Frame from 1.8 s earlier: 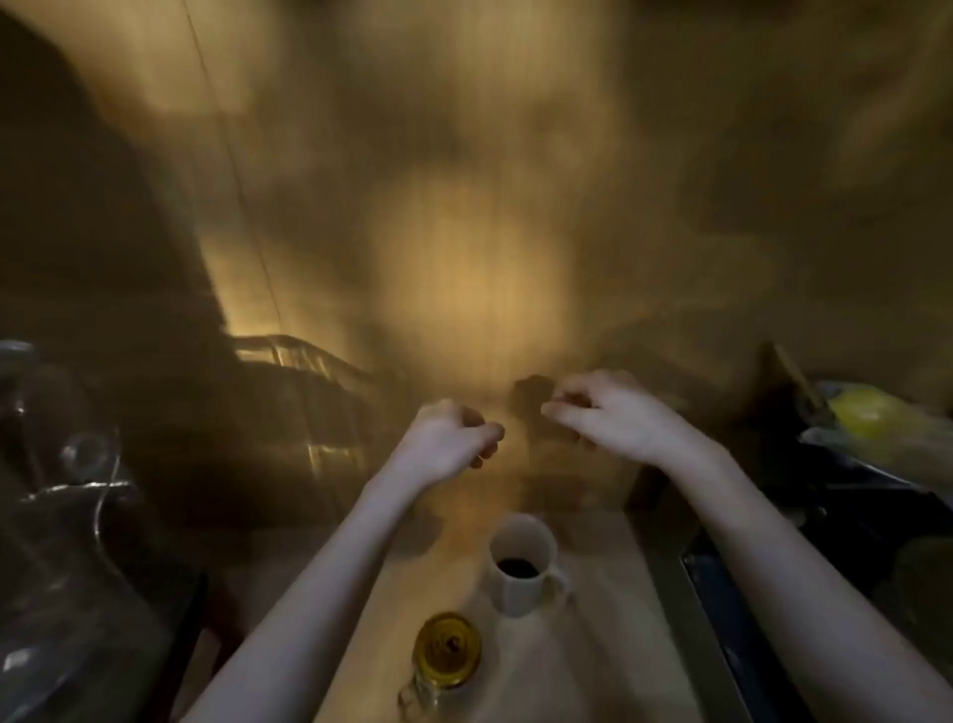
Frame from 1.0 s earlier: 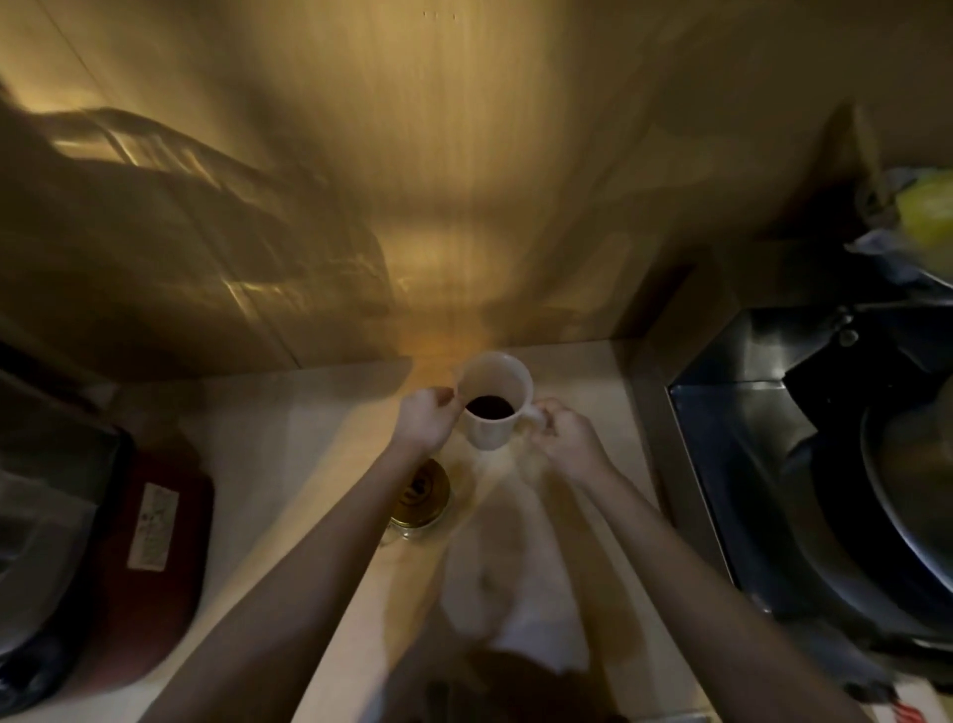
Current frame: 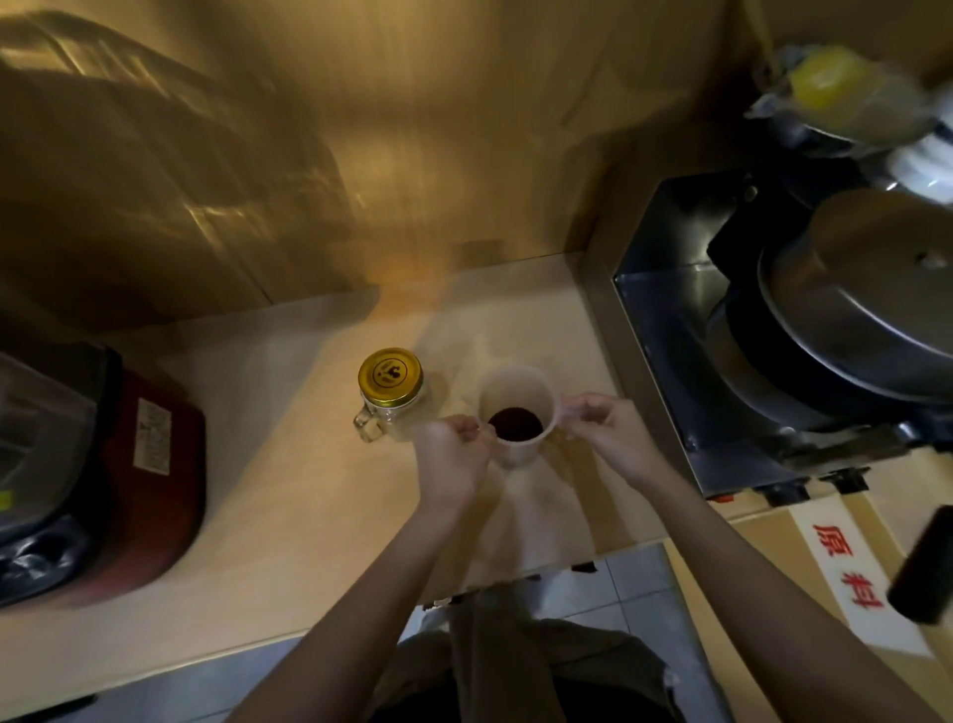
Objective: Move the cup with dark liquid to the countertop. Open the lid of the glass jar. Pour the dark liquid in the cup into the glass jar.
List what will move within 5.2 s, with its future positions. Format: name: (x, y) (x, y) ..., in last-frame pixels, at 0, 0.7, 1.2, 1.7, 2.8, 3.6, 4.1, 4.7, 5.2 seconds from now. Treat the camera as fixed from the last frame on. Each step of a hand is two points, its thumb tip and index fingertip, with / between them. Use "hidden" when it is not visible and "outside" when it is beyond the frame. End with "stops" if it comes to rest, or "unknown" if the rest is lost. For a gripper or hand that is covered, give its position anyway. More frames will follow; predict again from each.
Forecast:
translucent plastic measuring cup: (517, 413) (515, 440) (515, 440) (515, 440) (515, 440) (515, 440) (519, 435) (489, 393) (450, 323)
gold metal jar lid: (390, 376) (390, 376) (392, 379) (388, 376) (464, 365) stops
left hand: (486, 433)/(494, 439) (441, 440)/(453, 448) (410, 431)/(352, 387) (413, 421)/(371, 382) (402, 422)/(368, 373) (411, 428)/(350, 393) (417, 453)/(357, 406) (358, 417)/(355, 407) (340, 387)/(373, 417)
right hand: (556, 423)/(556, 416) (543, 386)/(531, 376) (385, 413)/(386, 338) (379, 408)/(381, 343) (471, 387)/(464, 342) (537, 378)/(528, 381) (555, 441)/(547, 435) (543, 386)/(535, 392) (506, 295)/(494, 308)

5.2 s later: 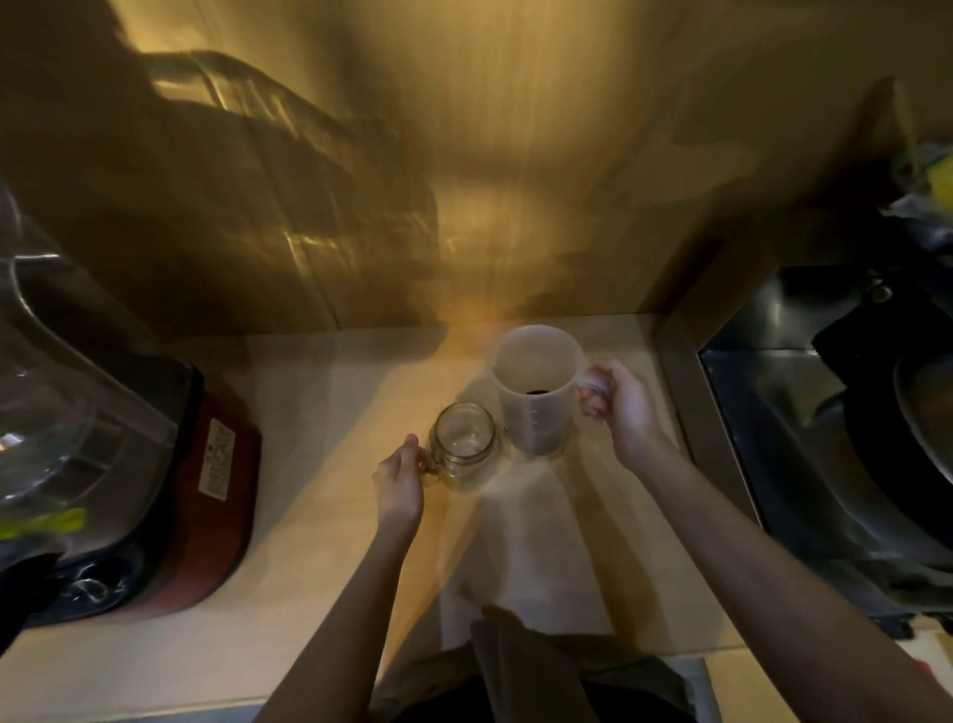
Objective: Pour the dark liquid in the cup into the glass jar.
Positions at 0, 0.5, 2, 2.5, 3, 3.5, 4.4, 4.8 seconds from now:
translucent plastic measuring cup: (536, 386) (544, 392) (556, 311) (557, 293) (556, 277) (559, 275) (569, 272) (568, 266)
glass jar with handle: (465, 444) (479, 433) (486, 405) (489, 399) (489, 395) (490, 394) stops
left hand: (409, 433)/(437, 468) (433, 426)/(447, 466) (440, 373)/(440, 426) (441, 370)/(440, 418) (440, 361)/(437, 411) (444, 362)/(447, 405) stops
right hand: (595, 363)/(585, 378) (590, 366)/(593, 391) (524, 264)/(574, 297) (512, 230)/(559, 268) (491, 242)/(548, 276) (499, 231)/(549, 267) (516, 229)/(571, 268) (520, 229)/(572, 271)

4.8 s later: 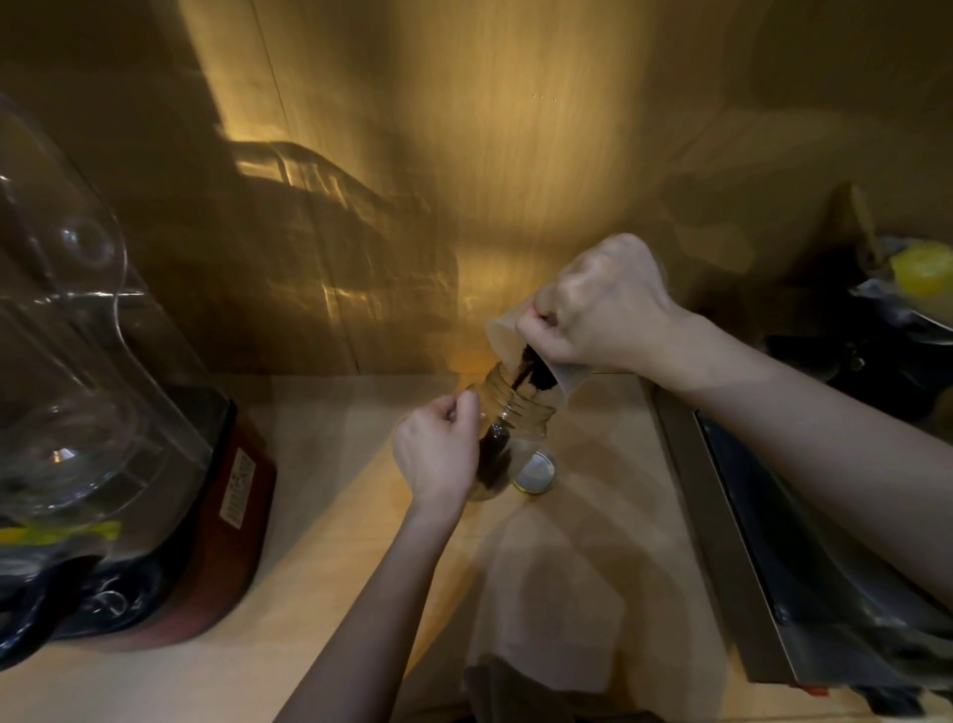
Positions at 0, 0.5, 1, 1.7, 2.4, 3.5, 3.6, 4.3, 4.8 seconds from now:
translucent plastic measuring cup: (573, 322) (572, 316) (575, 316) (574, 311) (570, 309) (571, 310) (572, 308) (568, 308) (566, 298)
right hand: (534, 290)/(577, 327) (534, 286)/(574, 324) (522, 293)/(568, 321) (521, 286)/(567, 320) (513, 296)/(562, 324) (507, 292)/(560, 316) (505, 290)/(561, 316) (502, 299)/(558, 322) (498, 300)/(552, 320)

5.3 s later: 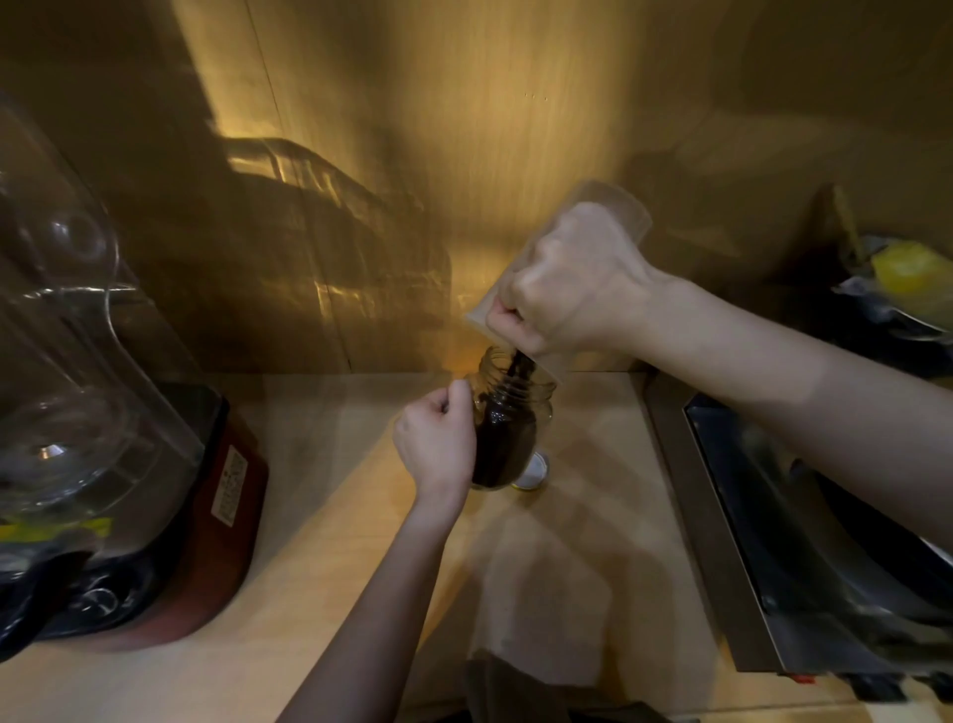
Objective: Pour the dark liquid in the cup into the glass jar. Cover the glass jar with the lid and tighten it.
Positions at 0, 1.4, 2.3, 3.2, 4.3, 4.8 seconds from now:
translucent plastic measuring cup: (558, 279) (545, 273) (565, 386) (515, 381) (515, 392) (515, 392)
glass jar with handle: (506, 420) (501, 415) (465, 495) (470, 503) stops
left hand: (455, 386)/(455, 427) (446, 381)/(450, 419) (411, 464)/(422, 491) (428, 479)/(447, 503) (487, 529)/(444, 469) (492, 529)/(450, 473)
right hand: (489, 290)/(544, 310) (487, 261)/(533, 306) (605, 375)/(603, 387) (545, 381)/(546, 402) (510, 500)/(535, 444) (532, 509)/(508, 425)

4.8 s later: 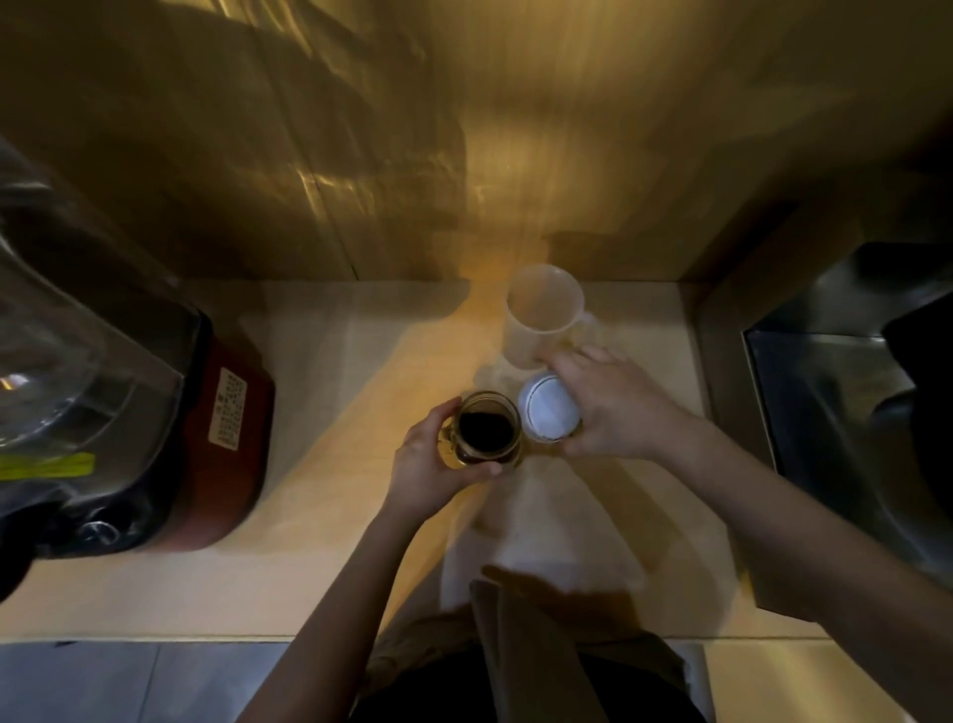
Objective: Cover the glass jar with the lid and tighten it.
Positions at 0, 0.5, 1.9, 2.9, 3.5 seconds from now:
glass jar with handle: (485, 431) (467, 442) (473, 445) (471, 441) (469, 400)
gold metal jar lid: (549, 407) (475, 426) (480, 424) (480, 424) (476, 382)
left hand: (506, 467)/(463, 400) (506, 469)/(462, 405) (508, 468)/(461, 408) (513, 473)/(462, 407) (495, 430)/(462, 373)
right hand: (552, 448)/(530, 352) (480, 464)/(445, 382) (485, 468)/(483, 371) (471, 459)/(465, 388) (466, 414)/(468, 340)

